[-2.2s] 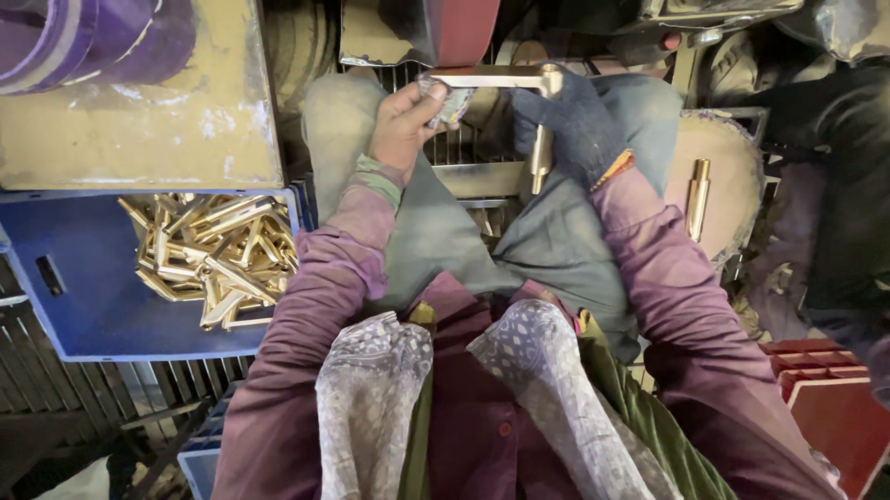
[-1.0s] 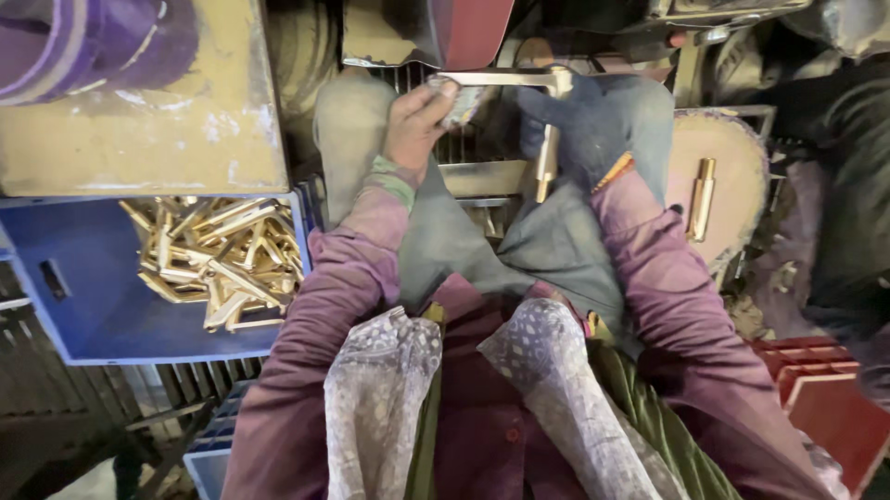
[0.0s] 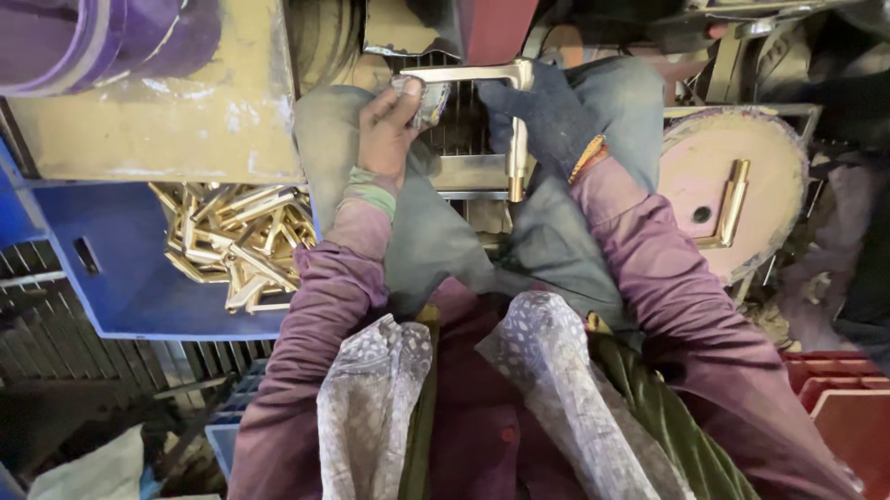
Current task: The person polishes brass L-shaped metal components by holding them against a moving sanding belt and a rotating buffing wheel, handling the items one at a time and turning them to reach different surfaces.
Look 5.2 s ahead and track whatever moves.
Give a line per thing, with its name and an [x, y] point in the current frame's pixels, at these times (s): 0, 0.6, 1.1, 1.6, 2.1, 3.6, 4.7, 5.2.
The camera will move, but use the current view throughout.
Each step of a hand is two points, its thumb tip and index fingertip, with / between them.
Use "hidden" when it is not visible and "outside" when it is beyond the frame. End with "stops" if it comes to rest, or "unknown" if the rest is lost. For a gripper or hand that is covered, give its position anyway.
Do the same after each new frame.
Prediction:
brass L-shaped handle: [484, 72] [475, 75] [494, 76] [517, 75] [525, 73] [507, 71] [568, 204] [545, 174]
small patterned rag: [431, 103] [422, 106] [439, 106] [462, 104] [469, 101] [449, 101] [464, 218] [453, 180]
left hand: [415, 88]/[429, 86] [406, 89]/[420, 87] [421, 91]/[430, 89] [441, 88]/[455, 90] [449, 82]/[464, 86] [432, 83]/[444, 83] [493, 239]/[494, 187] [476, 206]/[474, 155]
right hand: [487, 94]/[490, 93] [479, 96]/[485, 99] [494, 93]/[501, 97] [513, 93]/[521, 97] [523, 95]/[529, 93] [502, 92]/[508, 93] [578, 206]/[578, 178] [554, 199]/[558, 165]

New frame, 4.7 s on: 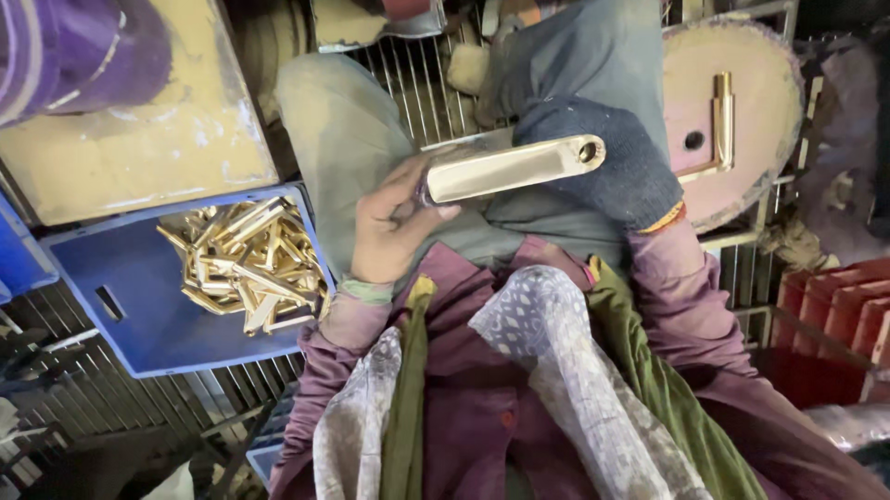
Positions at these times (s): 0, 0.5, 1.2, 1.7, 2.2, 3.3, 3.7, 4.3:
brass L-shaped handle: [526, 164] [503, 136] [486, 33] [482, 37] [477, 25] [465, 34] [449, 37] [442, 36]
small patterned rag: [421, 189] [409, 152] [431, 72] [430, 75] [425, 67] [417, 74] [403, 77] [395, 76]
left hand: [453, 208]/[448, 154] [435, 176]/[429, 124] [412, 60]/[429, 56] [411, 59]/[426, 58] [402, 60]/[416, 58] [394, 64]/[407, 62] [380, 66]/[394, 62] [370, 64]/[382, 60]
right hand: [538, 164]/[534, 135] [516, 161]/[517, 126] [479, 52]/[490, 46] [474, 52]/[487, 53] [474, 43]/[491, 52] [458, 51]/[474, 50] [447, 54]/[462, 59] [441, 50]/[453, 57]

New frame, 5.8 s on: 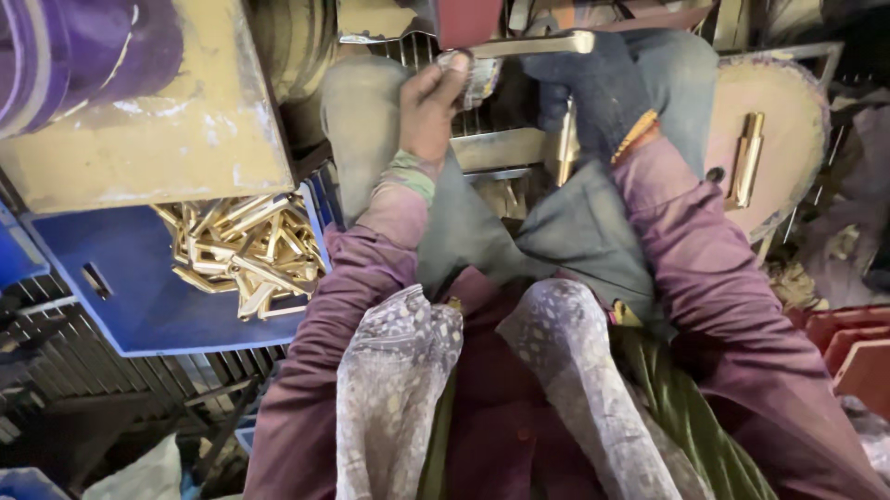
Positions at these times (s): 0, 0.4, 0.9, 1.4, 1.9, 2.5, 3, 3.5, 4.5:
brass L-shaped handle: [542, 46] [501, 45] [511, 207] [505, 251] [498, 269] [506, 224] [494, 98] [483, 89] [467, 87]
small patterned rag: [480, 79] [445, 80] [467, 150] [446, 200] [450, 211] [454, 158] [449, 90] [445, 92] [436, 99]
left hand: [455, 63]/[469, 61] [423, 65]/[438, 63] [464, 148]/[491, 134] [439, 208]/[457, 174] [451, 229]/[470, 202] [448, 152]/[472, 141] [442, 66]/[460, 69] [434, 70]/[448, 69] [421, 70]/[438, 80]
right hand: [532, 61]/[541, 70] [500, 64]/[509, 78] [476, 289]/[476, 241] [479, 327]/[473, 276] [491, 309]/[492, 276] [547, 239]/[552, 217] [520, 120]/[525, 91] [506, 118]/[523, 76] [493, 100]/[515, 62]

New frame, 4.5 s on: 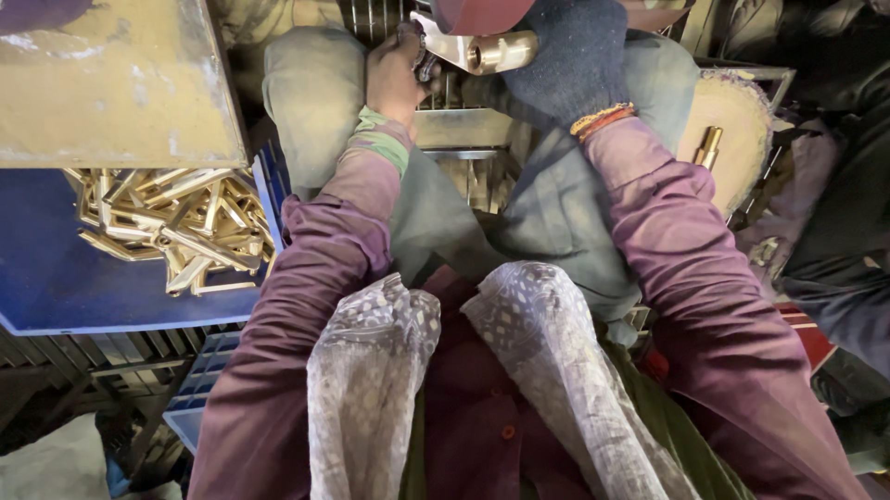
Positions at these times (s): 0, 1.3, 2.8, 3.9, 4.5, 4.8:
brass L-shaped handle: [462, 51] [476, 42] [97, 306] hidden hidden hidden
small patterned rag: [424, 62] [435, 41] [156, 309] [287, 274] [329, 242] [366, 214]
left hand: [410, 27]/[428, 42] [430, 17]/[445, 15] [170, 307]/[135, 303] [262, 266]/[271, 261] [390, 205]/[373, 194] [378, 205]/[363, 197]
right hand: [493, 69]/[519, 29] [519, 61]/[531, 52] [449, 195]/[449, 164] [444, 200]/[441, 174] [495, 158]/[508, 127] [594, 148]/[639, 102]

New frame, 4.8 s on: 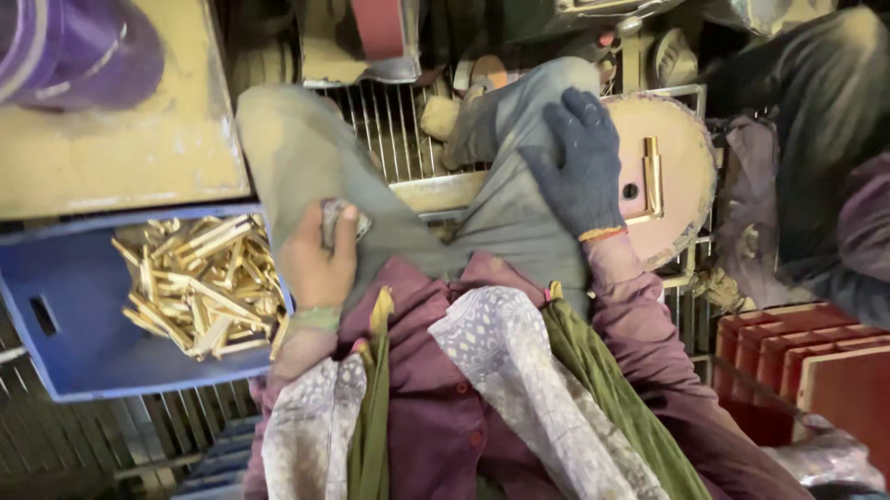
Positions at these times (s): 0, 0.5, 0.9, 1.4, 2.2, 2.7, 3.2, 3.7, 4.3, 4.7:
brass L-shaped handle: [652, 186] [652, 186] [652, 186] [652, 186] [652, 186] [652, 186] [652, 186] [647, 199] [656, 191] [639, 173]
small patterned rag: [341, 221] [319, 214] [317, 199] [308, 193] [361, 195] [449, 186] [449, 189] [453, 183] stops
left hand: [349, 210]/[338, 208] [326, 198]/[318, 202] [327, 182]/[319, 185] [318, 175]/[311, 179] [363, 174]/[366, 179] [458, 176]/[446, 176] [462, 176]/[446, 171] [465, 179]/[451, 175] [458, 174]/[443, 171] [457, 171]/[446, 165]
right hand: [525, 149]/[551, 106] [534, 141]/[559, 97] [536, 134]/[559, 93] [523, 124]/[548, 83] [535, 128]/[565, 88] [585, 115]/[601, 92] [627, 231]/[624, 223] [616, 224]/[614, 224] [664, 207]/[646, 213] [640, 196]/[622, 203]

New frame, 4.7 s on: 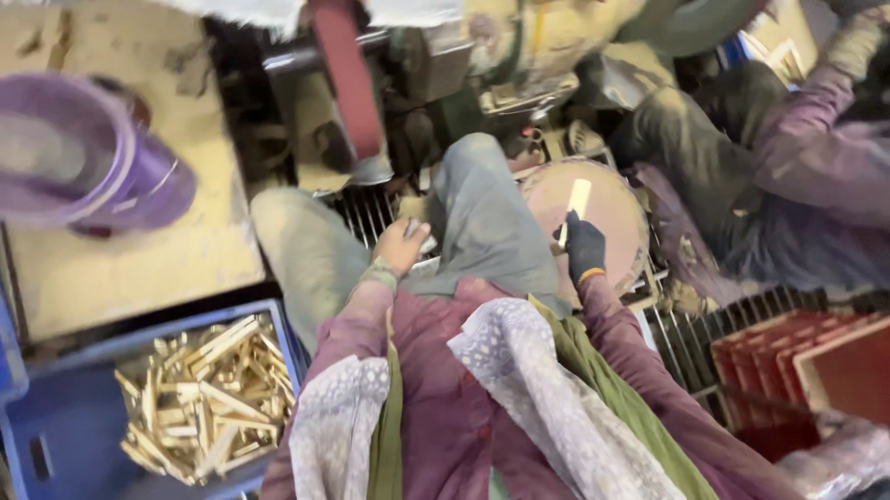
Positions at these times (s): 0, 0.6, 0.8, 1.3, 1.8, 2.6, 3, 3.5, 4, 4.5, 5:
brass L-shaped handle: [574, 208] [507, 165] [422, 192] [382, 178] [378, 141] [374, 133] [370, 137] [366, 147] [368, 156] [369, 164] [405, 185]
small patterned rag: [420, 235] [392, 234] [370, 216] [337, 199] [340, 180] [334, 169] [330, 172] [330, 182] [342, 190] [363, 196] [355, 223]
left hand: [423, 224]/[416, 225] [376, 221]/[391, 225] [347, 213]/[368, 208] [320, 197]/[348, 189] [345, 183]/[338, 166] [341, 163]/[331, 158] [333, 166]/[326, 162] [318, 173]/[328, 176] [324, 178]/[341, 183] [344, 176]/[361, 181] [357, 222]/[363, 212]
right hand: [572, 214]/[563, 226] [501, 210]/[512, 188] [450, 231]/[453, 206] [421, 205]/[416, 189] [395, 165]/[390, 176] [384, 175]/[376, 166] [383, 177]/[391, 176] [381, 180]/[389, 178] [376, 178]/[389, 175] [367, 186]/[382, 183] [433, 214]/[423, 191]

